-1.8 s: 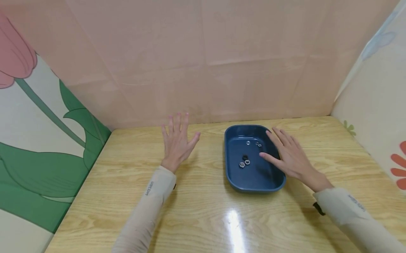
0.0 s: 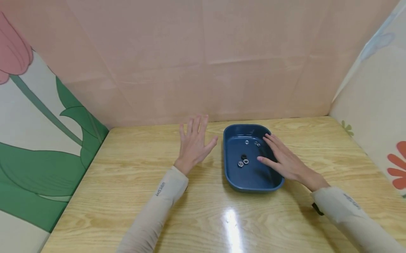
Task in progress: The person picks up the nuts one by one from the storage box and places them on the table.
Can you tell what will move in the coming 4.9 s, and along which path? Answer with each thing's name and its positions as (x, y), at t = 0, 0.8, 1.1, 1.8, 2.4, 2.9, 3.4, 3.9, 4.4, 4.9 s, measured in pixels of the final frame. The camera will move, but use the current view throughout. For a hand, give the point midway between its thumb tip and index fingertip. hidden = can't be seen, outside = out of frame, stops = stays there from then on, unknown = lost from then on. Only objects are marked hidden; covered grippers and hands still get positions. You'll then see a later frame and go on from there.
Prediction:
left hand: (220, 126) (233, 134) (237, 137) (244, 144) (248, 149) (250, 153) (251, 156) (252, 159) (251, 163) (251, 165)

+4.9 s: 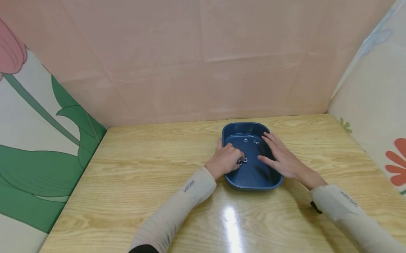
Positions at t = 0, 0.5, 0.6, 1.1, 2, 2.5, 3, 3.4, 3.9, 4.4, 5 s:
large silver hex nut: (240, 162) (240, 162) (240, 162) (239, 162) (239, 160) (240, 157) (239, 153) (238, 148) (234, 145) (227, 142) (216, 141)
left hand: (250, 164) (251, 164) (251, 164) (249, 164) (251, 163) (251, 159) (251, 155) (249, 150) (244, 145) (237, 143) (226, 141)

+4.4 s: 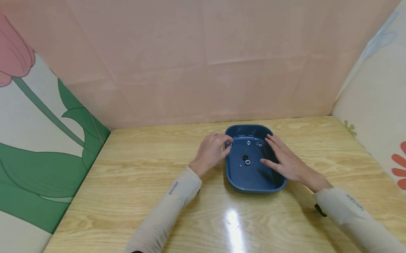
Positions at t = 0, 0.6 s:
large silver hex nut: (229, 144) (218, 142)
left hand: (239, 145) (228, 142)

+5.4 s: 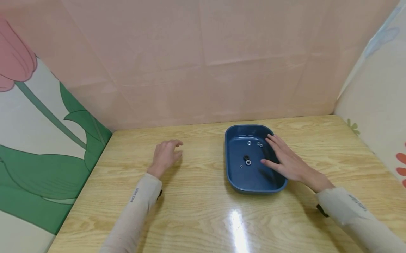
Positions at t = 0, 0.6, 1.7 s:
left hand: (189, 148) (194, 146) (206, 144)

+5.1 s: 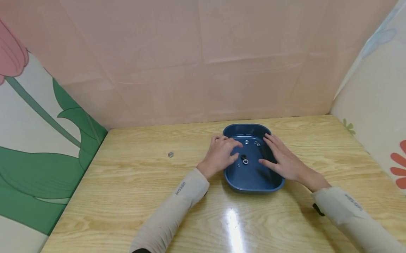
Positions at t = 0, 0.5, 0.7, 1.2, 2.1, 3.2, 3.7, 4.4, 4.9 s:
left hand: (248, 150) (251, 154) (251, 154) (252, 156) (251, 161) (248, 166) (245, 165) (248, 166) (250, 165)

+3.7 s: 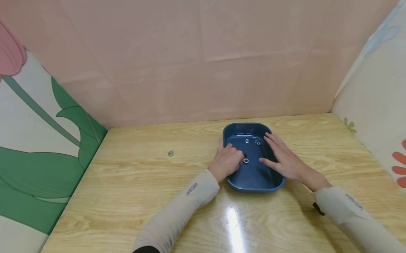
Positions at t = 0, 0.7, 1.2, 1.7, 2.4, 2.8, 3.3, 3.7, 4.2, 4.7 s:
tiny silver nut: hidden hidden hidden hidden hidden hidden (236, 150) (230, 148) (225, 147) (215, 144)
left hand: (245, 165) (249, 165) (250, 165) (252, 162) (252, 158) (251, 155) (243, 150) (237, 149) (232, 147) (222, 145)

